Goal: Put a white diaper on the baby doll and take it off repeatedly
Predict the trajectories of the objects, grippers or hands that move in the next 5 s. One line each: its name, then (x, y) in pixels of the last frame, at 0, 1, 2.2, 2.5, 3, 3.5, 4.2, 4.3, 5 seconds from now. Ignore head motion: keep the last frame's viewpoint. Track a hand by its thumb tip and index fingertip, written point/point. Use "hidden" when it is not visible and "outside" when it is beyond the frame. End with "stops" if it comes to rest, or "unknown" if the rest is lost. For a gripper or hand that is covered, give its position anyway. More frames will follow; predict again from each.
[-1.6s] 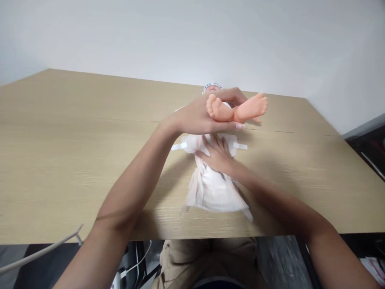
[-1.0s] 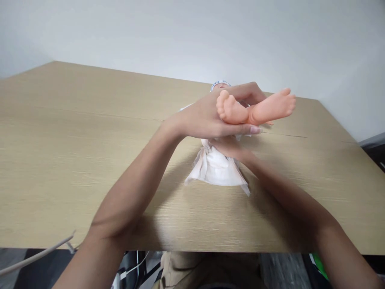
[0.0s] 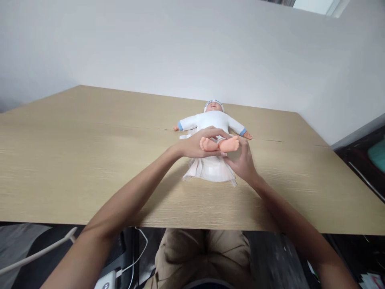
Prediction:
baby doll in white outfit: (214, 124) (212, 135) (211, 145) stops
white diaper: (211, 165) (211, 165) (213, 133) (211, 138) (211, 147) (212, 151) (211, 153) (211, 153) (214, 147)
left hand: (228, 156)/(231, 143) (186, 166)/(201, 165) (207, 114)/(203, 122) (207, 119)/(199, 130) (201, 121)/(200, 123) (230, 148)/(227, 141) (227, 149)/(229, 130) (227, 148)/(229, 130) (208, 137)/(209, 129)
right hand: (223, 153)/(231, 137) (240, 164)/(227, 163) (223, 123)/(222, 126) (223, 132)/(221, 134) (234, 150)/(237, 148) (235, 152)/(242, 158) (220, 132)/(227, 142) (223, 134)/(225, 140) (236, 147)/(231, 134)

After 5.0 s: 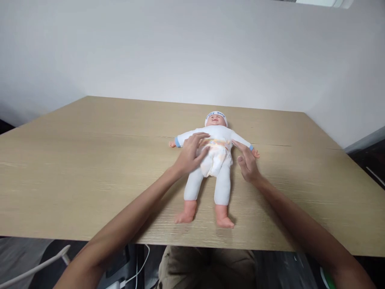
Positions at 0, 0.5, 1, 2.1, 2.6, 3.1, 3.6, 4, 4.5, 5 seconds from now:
white diaper: (215, 157) (213, 161) (209, 162) (209, 160) (205, 159) (214, 158) stops
left hand: (208, 147)/(209, 138) (187, 158)/(181, 158) unknown
right hand: (239, 156)/(232, 142) (198, 145)/(195, 137) (195, 153)/(193, 157) (204, 141)/(210, 145) (206, 158)/(207, 159) (221, 177)/(225, 179) (219, 179)/(216, 174) (218, 178)/(222, 171) (220, 174)/(225, 173) (218, 170)/(222, 175)

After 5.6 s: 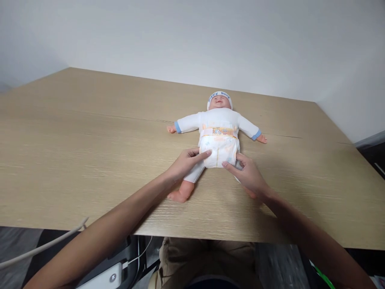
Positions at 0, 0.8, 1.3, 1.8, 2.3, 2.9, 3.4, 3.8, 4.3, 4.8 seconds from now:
baby doll in white outfit: (218, 136) (218, 137) (218, 137) (218, 137) (219, 137) (217, 140) (254, 206) outside outside outside
white diaper: (218, 148) (218, 148) (218, 148) (218, 147) (218, 147) (216, 149) (273, 235) outside outside outside
left hand: (215, 152)/(216, 156) (214, 168)/(213, 155) (214, 165)/(212, 158) (210, 157)/(210, 152) (196, 143)/(195, 140) (199, 130)/(191, 127) (196, 225)/(194, 196) unknown
right hand: (222, 163)/(222, 158) (223, 166)/(225, 163) (224, 167)/(227, 167) (226, 166)/(228, 163) (251, 155)/(251, 150) (239, 133)/(239, 130) (266, 180)/(259, 161) outside/(243, 265) (254, 272)/(247, 262) (261, 255)/(253, 249)

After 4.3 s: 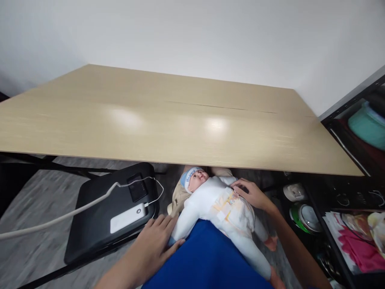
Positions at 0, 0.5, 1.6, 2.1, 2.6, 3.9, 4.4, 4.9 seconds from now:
baby doll in white outfit: (223, 207) (222, 210) (223, 206) (219, 205) (211, 209) stops
white diaper: (235, 213) (238, 215) (266, 247) hidden hidden (233, 192) stops
left hand: (185, 235)/(186, 216) (237, 210)/(234, 207) (250, 221)/(254, 214) (253, 215)/(253, 203) (238, 221)/(239, 214) (235, 231)/(239, 223) (238, 231)/(241, 221) (236, 229)/(241, 219)
right hand: (234, 190)/(230, 189) (240, 185)/(236, 185) (250, 232)/(249, 235) unknown

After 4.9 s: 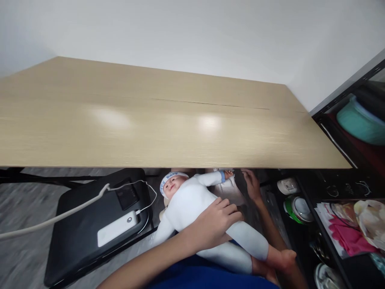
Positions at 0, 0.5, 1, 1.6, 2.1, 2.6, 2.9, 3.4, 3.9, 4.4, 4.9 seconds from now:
baby doll in white outfit: (205, 214) (205, 217) (199, 237) (214, 164) (211, 160) (206, 129) (204, 116) (202, 106) (202, 105) (202, 98) (202, 98)
left hand: (235, 232)/(239, 222) (207, 236)/(214, 219) (173, 244)/(172, 228) (187, 154)/(182, 145) (182, 146)/(177, 140) (186, 114)/(180, 110) (185, 104)/(180, 100) (185, 98)/(176, 91) (185, 97)/(176, 92) (173, 117)/(169, 107) unknown
right hand: (243, 171)/(239, 172) (208, 184)/(203, 178) (206, 190)/(199, 183) (237, 145)/(238, 143) (238, 151)/(239, 144) (228, 121)/(230, 120) (223, 109)/(225, 107) (221, 104)/(225, 99) (224, 104)/(227, 100) (233, 135)/(235, 128) (232, 175)/(230, 179)

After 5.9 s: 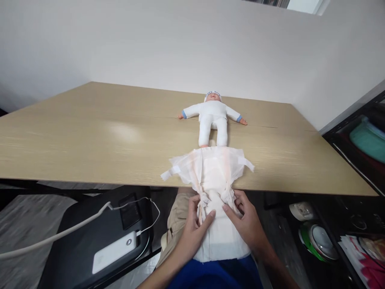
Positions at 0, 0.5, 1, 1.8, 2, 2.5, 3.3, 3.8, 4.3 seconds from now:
baby doll in white outfit: (213, 117) (213, 117) (213, 117) (213, 114) (213, 111) (219, 102) (216, 106) (211, 111) (211, 117)
white diaper: (217, 201) (214, 197) (207, 184) (211, 184) (212, 185) (208, 155) (205, 136) (209, 134) (209, 134)
left hand: (214, 210)/(206, 199) (209, 211)/(201, 202) (187, 167)/(187, 158) (224, 136)/(229, 134) (226, 127)/(229, 120) (224, 107)/(225, 97) (222, 111)/(225, 101) (220, 131)/(222, 122) (192, 147)/(198, 143)
right hand: (225, 206)/(228, 195) (209, 187)/(208, 171) (200, 182)/(199, 165) (196, 182)/(199, 162) (197, 177)/(199, 158) (199, 139)/(203, 128) (220, 138)/(218, 131) (221, 131)/(219, 116) (232, 143)/(222, 143)

